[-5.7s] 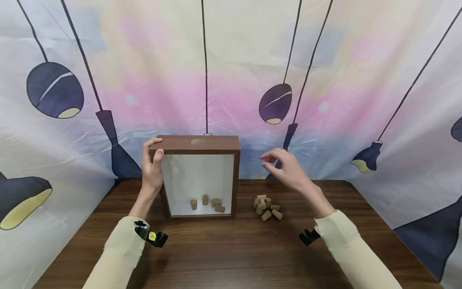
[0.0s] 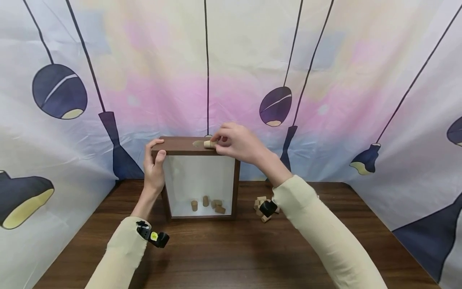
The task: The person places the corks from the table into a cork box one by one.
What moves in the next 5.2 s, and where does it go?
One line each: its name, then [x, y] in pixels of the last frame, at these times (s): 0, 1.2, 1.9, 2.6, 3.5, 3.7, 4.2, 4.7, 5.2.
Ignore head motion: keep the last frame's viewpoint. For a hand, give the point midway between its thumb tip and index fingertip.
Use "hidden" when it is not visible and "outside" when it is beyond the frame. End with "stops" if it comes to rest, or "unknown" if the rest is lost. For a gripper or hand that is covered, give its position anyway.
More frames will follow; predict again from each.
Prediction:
tan cork: [209, 144] [198, 212] stops
tan cork: [275, 209] [275, 209] [275, 209] [275, 209] [275, 209] [275, 209] [275, 209] [276, 207] [276, 196]
right hand: [209, 144] [204, 141] [240, 145] [258, 166] [266, 194] [267, 199] [268, 208] [271, 208] [270, 197]

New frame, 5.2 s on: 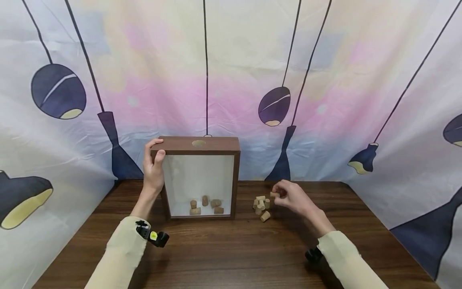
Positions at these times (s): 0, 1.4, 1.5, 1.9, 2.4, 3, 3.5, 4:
tan cork: [275, 195] [255, 151] [250, 150] [234, 143] [219, 142] [205, 142] [183, 210] [183, 210]
right hand: [269, 197] [249, 153] [245, 152] [229, 146] [213, 143] [200, 142] [198, 138] [223, 140]

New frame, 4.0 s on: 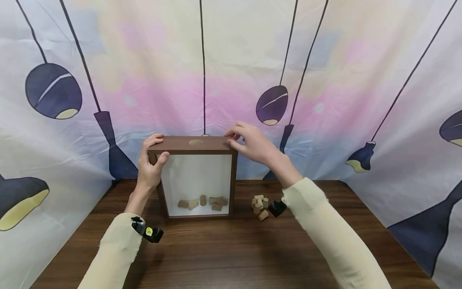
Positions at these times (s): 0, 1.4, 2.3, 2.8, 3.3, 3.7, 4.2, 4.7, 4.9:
tan cork: [265, 203] [265, 203] [265, 203] [264, 203] [266, 204] [268, 194] [268, 182] [267, 168] [264, 163]
right hand: [220, 140] [257, 181] [260, 200] [260, 202] [261, 202] [262, 191] [263, 179] [262, 166] [260, 161]

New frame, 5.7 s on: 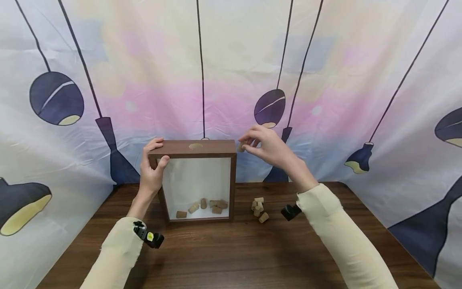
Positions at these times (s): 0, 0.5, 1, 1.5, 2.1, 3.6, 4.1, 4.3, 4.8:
tan cork: [243, 148] [221, 144] [203, 146] [196, 146] [197, 146] [217, 205] stops
right hand: [237, 145] [213, 140] [196, 142] [189, 140] [190, 143] [245, 171] [248, 189] [249, 195] [250, 204]

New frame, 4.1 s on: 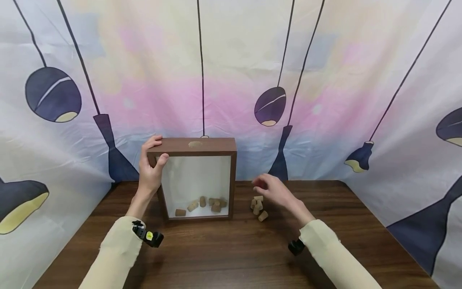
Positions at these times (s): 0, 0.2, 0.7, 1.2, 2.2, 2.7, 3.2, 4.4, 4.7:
tan cork: [254, 201] [254, 201] [254, 202] [255, 203] [255, 190] [257, 165] [253, 144] [196, 138] [194, 144]
right hand: [248, 187] [248, 194] [249, 203] [249, 207] [250, 186] [253, 162] [249, 140] [189, 134] [186, 139]

